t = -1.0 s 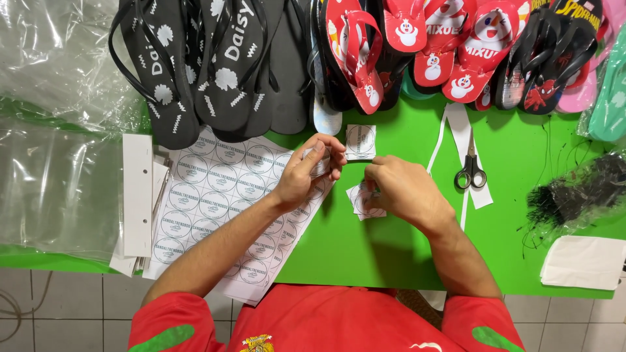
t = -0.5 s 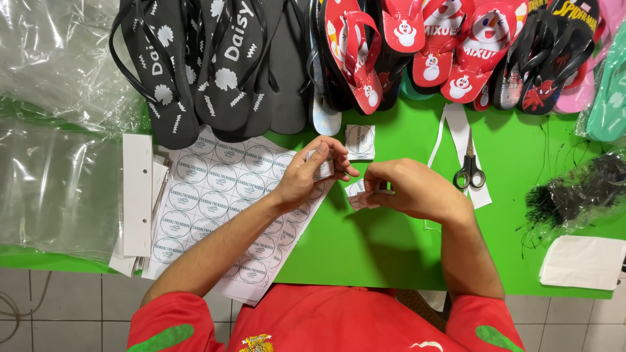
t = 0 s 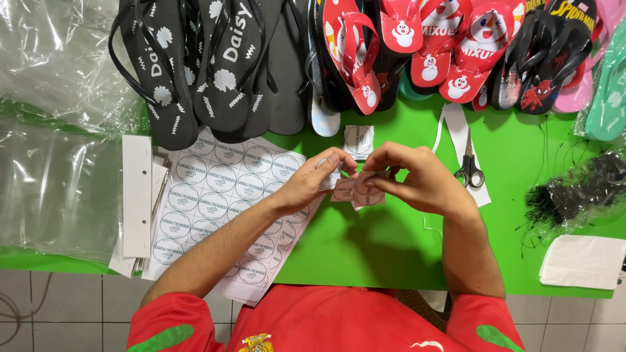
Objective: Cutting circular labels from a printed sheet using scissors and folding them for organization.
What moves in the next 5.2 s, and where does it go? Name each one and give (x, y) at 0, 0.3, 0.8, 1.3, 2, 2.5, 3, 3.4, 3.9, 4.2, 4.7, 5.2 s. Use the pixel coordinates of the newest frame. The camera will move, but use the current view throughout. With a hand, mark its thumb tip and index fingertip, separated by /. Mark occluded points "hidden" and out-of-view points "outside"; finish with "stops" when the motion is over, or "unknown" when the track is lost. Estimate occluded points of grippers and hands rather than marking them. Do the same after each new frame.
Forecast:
small stack of cut paper labels: (329, 177) (330, 183) (331, 181) (330, 185) (325, 170) (315, 158) (320, 166) (335, 185) (335, 183) (327, 181) stops
few loose cut paper labels: (358, 190) (358, 185) (357, 180) (351, 176) (360, 166) (344, 168) (354, 174) hidden hidden hidden hidden hidden
left hand: (338, 155)/(354, 164) (332, 152)/(357, 167) (344, 170)/(365, 164) (348, 187)/(369, 173) (345, 176)/(353, 157) (323, 156)/(331, 144) (326, 160)/(348, 142) (344, 169)/(369, 169) (330, 157)/(355, 158) (328, 151)/(341, 173) (324, 147)/(340, 174) (323, 147)/(341, 173)
right hand: (367, 182)/(365, 170) (363, 180)/(361, 162) (361, 172)/(361, 145) (354, 168)/(360, 147) (367, 160)/(366, 142) (346, 167)/(359, 150) (356, 171)/(363, 137) (337, 187)/(333, 158) (327, 205)/(339, 159) (370, 180)/(373, 169) (358, 202)/(372, 179) (360, 205)/(365, 173)

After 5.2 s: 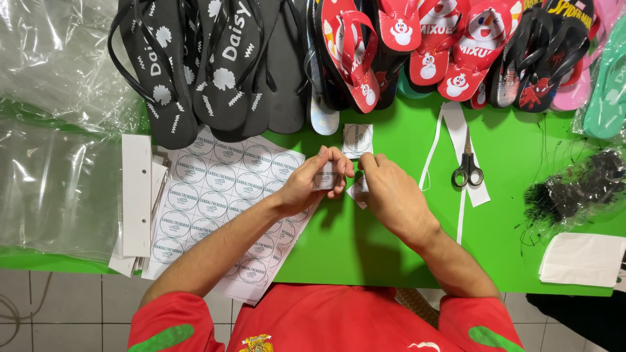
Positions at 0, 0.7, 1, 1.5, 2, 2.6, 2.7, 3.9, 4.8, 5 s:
small stack of cut paper labels: (326, 176) (326, 176) (326, 176) (326, 175) (337, 186) (328, 181) (328, 181) (328, 171) (362, 144) (362, 140)
square paper label with round logo: (359, 192) (360, 192) (359, 193) (373, 177) hidden hidden hidden hidden hidden hidden
left hand: (325, 145)/(342, 171) (326, 146)/(344, 170) (325, 146)/(345, 170) (324, 144)/(344, 166) (338, 159)/(369, 180) (323, 150)/(355, 152) (322, 145)/(356, 149) (316, 150)/(340, 151) (331, 165)/(351, 134) (348, 174)/(352, 168)
right hand: (361, 203)/(366, 171) (361, 199)/(362, 170) (359, 201)/(359, 176) (373, 178)/(378, 157) (339, 186)/(345, 165) (328, 193)/(337, 183) (326, 196)/(334, 183) (320, 191)/(332, 173) (364, 161)/(368, 144) (367, 156)/(369, 140)

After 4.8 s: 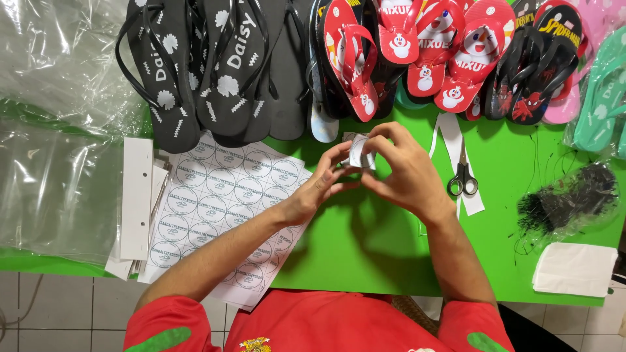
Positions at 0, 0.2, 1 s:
left hand: (331, 172)/(350, 142) (346, 181)/(350, 176) (356, 201)/(357, 208)

